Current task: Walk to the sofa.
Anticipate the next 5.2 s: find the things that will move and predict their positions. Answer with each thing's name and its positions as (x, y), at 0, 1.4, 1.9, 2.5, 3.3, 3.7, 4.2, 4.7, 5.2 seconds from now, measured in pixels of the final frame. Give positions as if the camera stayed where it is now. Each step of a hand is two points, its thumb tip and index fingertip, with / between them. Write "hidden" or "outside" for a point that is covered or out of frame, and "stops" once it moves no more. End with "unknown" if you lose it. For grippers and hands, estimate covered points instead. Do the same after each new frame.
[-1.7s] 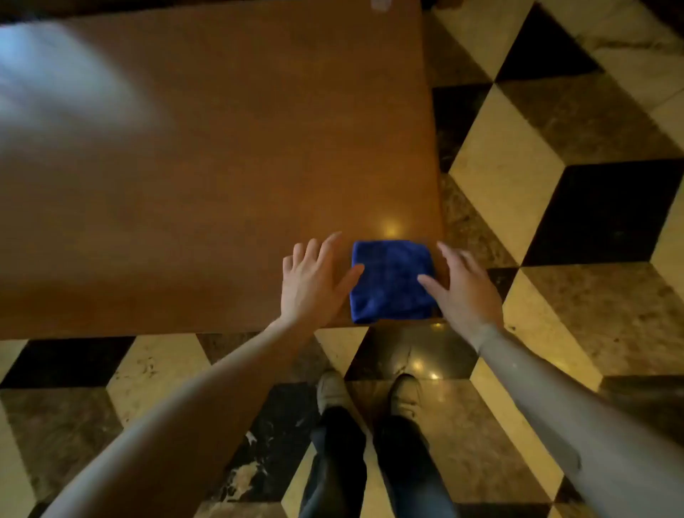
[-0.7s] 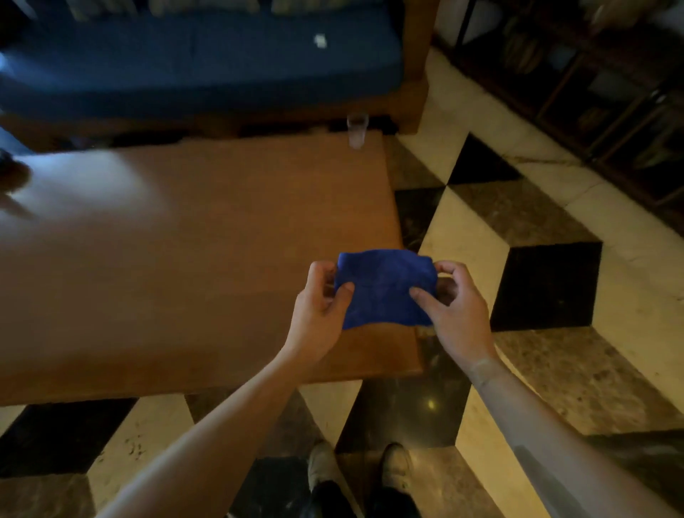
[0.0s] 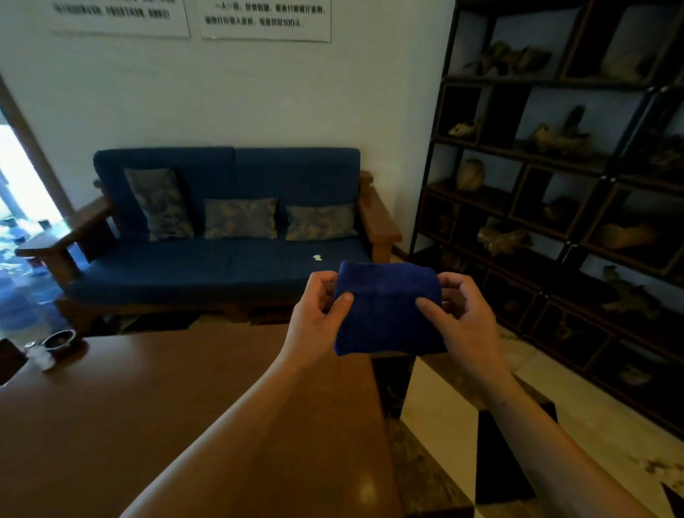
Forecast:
blue rag: (388, 309) (667, 268) (571, 233) (475, 191) (462, 162) (436, 158) (407, 152) (406, 148) (396, 154)
left hand: (349, 296)/(345, 279) (602, 257)/(609, 241) (524, 229)/(527, 214) (449, 191)/(448, 181) (439, 165)/(435, 161) (416, 162)/(414, 157) (392, 155)/(389, 151) (392, 150)/(391, 147) (383, 156)/(382, 154)
right hand: (421, 298)/(432, 279) (680, 260)/outside (583, 228)/(587, 214) (489, 187)/(493, 179) (470, 159)/(475, 150) (444, 157)/(447, 149) (415, 151)/(417, 145) (412, 148)/(415, 142) (402, 153)/(403, 150)

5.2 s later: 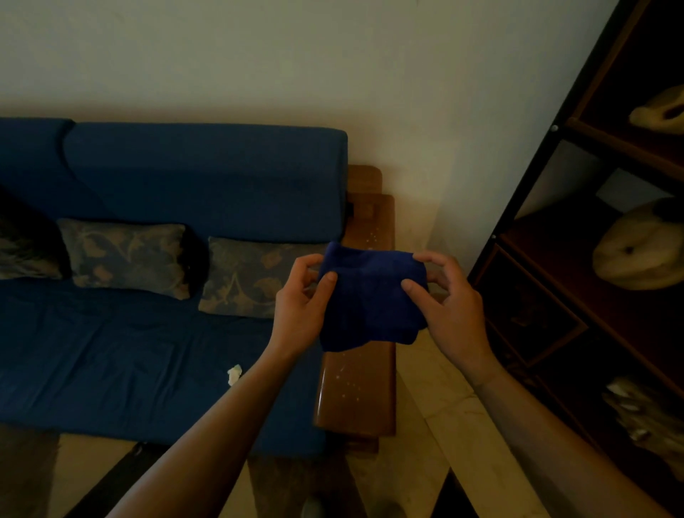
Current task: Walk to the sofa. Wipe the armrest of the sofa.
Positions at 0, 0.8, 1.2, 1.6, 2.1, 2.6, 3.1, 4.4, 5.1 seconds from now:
blue rag: (371, 296) (352, 396) (352, 401) (356, 321) (360, 375) (393, 411) (348, 342) (380, 230) (397, 225)
left hand: (330, 274)/(327, 261) (328, 378)/(327, 371) (366, 413)/(363, 383) (368, 317)/(361, 298) (359, 386)/(374, 369) (390, 451)/(393, 438) (349, 329)/(337, 316) (389, 235)/(390, 228) (397, 224)/(394, 227)
right hand: (406, 281)/(412, 258) (370, 387)/(372, 374) (373, 370)/(383, 357) (378, 357)/(390, 345) (397, 355)/(409, 351) (414, 341)/(424, 333) (368, 335)/(375, 318) (363, 292)/(384, 275) (365, 292)/(379, 279)

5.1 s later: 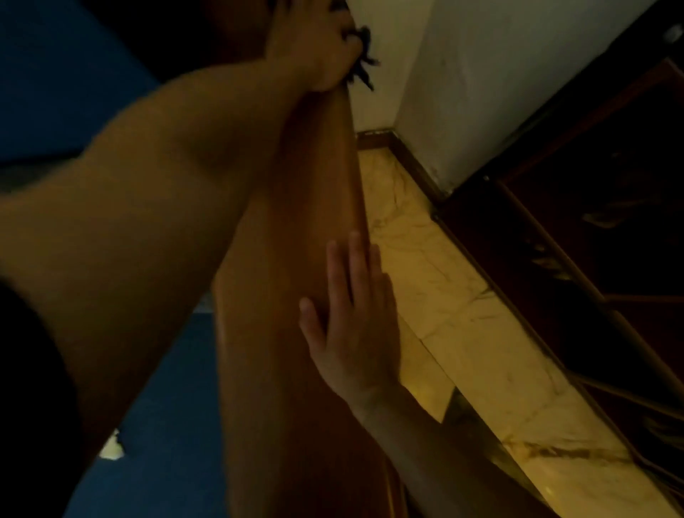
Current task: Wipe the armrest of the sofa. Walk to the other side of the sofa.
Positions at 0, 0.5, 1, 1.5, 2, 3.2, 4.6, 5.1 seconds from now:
blue rag: (356, 45) (395, 444) outside outside outside hidden hidden hidden
left hand: (354, 42)/(347, 53) outside outside/(313, 498) outside outside unknown
right hand: (303, 296)/(335, 245) (384, 346)/(394, 314) outside/(353, 480) outside/(306, 447) outside unknown

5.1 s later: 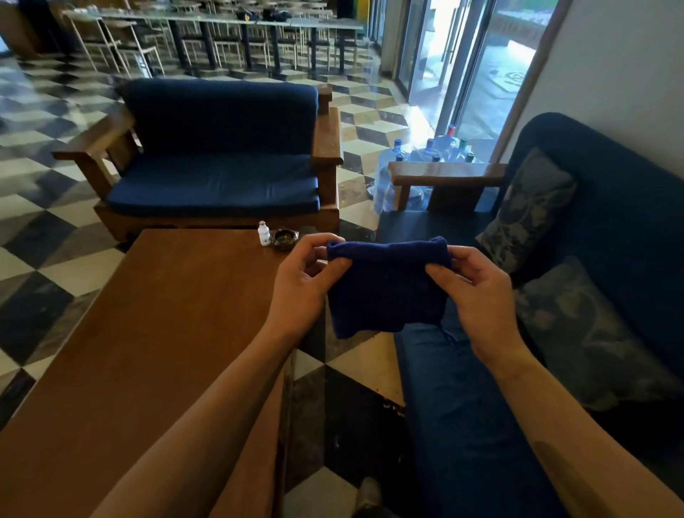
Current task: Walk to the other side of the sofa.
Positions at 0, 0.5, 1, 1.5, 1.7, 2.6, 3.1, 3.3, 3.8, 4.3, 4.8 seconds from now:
blue rag: (388, 285) (404, 203) (376, 155) (369, 129) (376, 120) (383, 99) (365, 86) (366, 84) (379, 72) (390, 68) (410, 70)
left hand: (342, 255)/(344, 239) (370, 184)/(372, 172) (352, 139)/(350, 129) (351, 117)/(349, 110) (359, 109)/(358, 102) (367, 88)/(367, 82) (353, 76)/(353, 72) (355, 75)/(354, 68) (369, 64)/(368, 60) (381, 61)/(381, 55) (407, 67)/(408, 61)
right hand: (432, 262)/(434, 248) (435, 191)/(435, 179) (400, 146)/(402, 134) (390, 123)/(392, 113) (396, 113)/(398, 105) (397, 93)/(398, 86) (379, 84)/(381, 81) (379, 83)/(381, 80) (392, 71)/(393, 66) (402, 67)/(404, 63) (420, 70)/(423, 66)

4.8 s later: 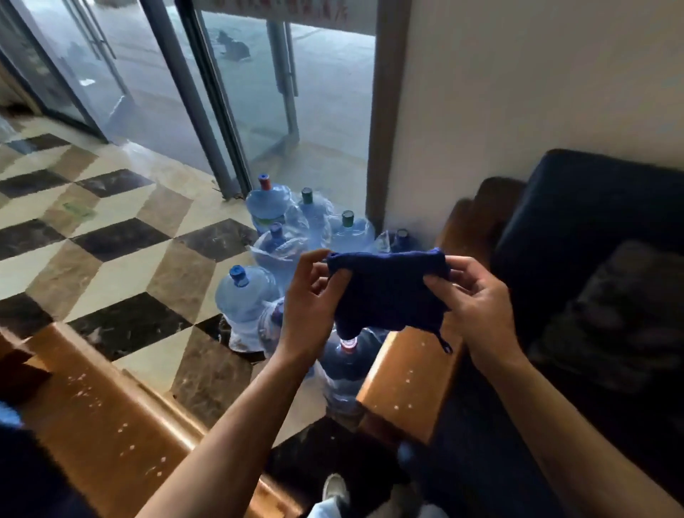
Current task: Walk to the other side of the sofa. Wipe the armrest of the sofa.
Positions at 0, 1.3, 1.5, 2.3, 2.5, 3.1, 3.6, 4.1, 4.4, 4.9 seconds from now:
blue rag: (388, 290) (410, 418) (407, 406) (441, 314) (428, 383) (442, 386) (456, 368) (394, 391) (422, 301) (409, 345)
left hand: (346, 271)/(341, 258) (392, 387)/(393, 377) (391, 378)/(388, 366) (457, 318)/(454, 301) (439, 397)/(455, 384) (451, 420)/(443, 414) (463, 400)/(453, 394) (411, 406)/(407, 384) (414, 293)/(414, 300) (408, 338)/(400, 320)
right hand: (432, 278)/(436, 264) (434, 417)/(438, 411) (428, 407)/(434, 402) (458, 388)/(456, 383) (489, 381)/(471, 381) (507, 381)/(497, 380) (505, 348)/(513, 342) (438, 332)/(445, 316) stops

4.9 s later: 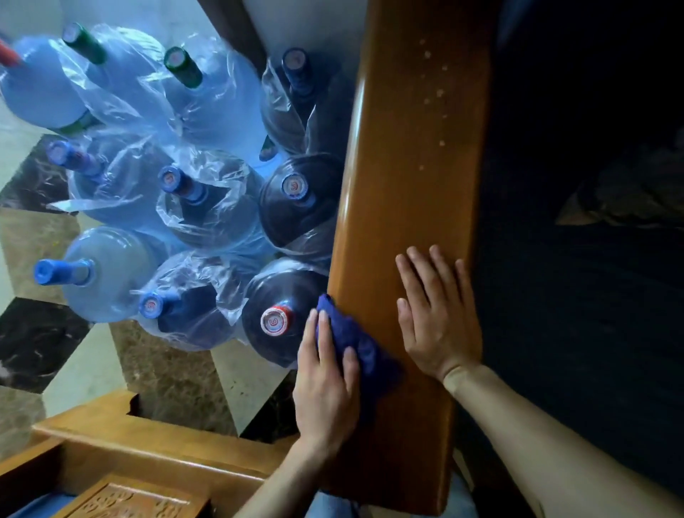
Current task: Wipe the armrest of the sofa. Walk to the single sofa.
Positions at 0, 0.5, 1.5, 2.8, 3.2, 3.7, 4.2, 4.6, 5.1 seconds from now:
blue rag: (358, 358) (423, 99) (448, 106) outside (362, 257) outside hidden hidden hidden
left hand: (351, 344)/(327, 305) (433, 127)/(445, 88) (485, 150)/(493, 127) outside (362, 265)/(341, 231) outside unknown
right hand: (403, 298)/(406, 256) (398, 249)/(397, 220) (390, 255)/(384, 231) (404, 139)/(422, 104) (410, 153)/(421, 115) (361, 481)/(355, 432) unknown

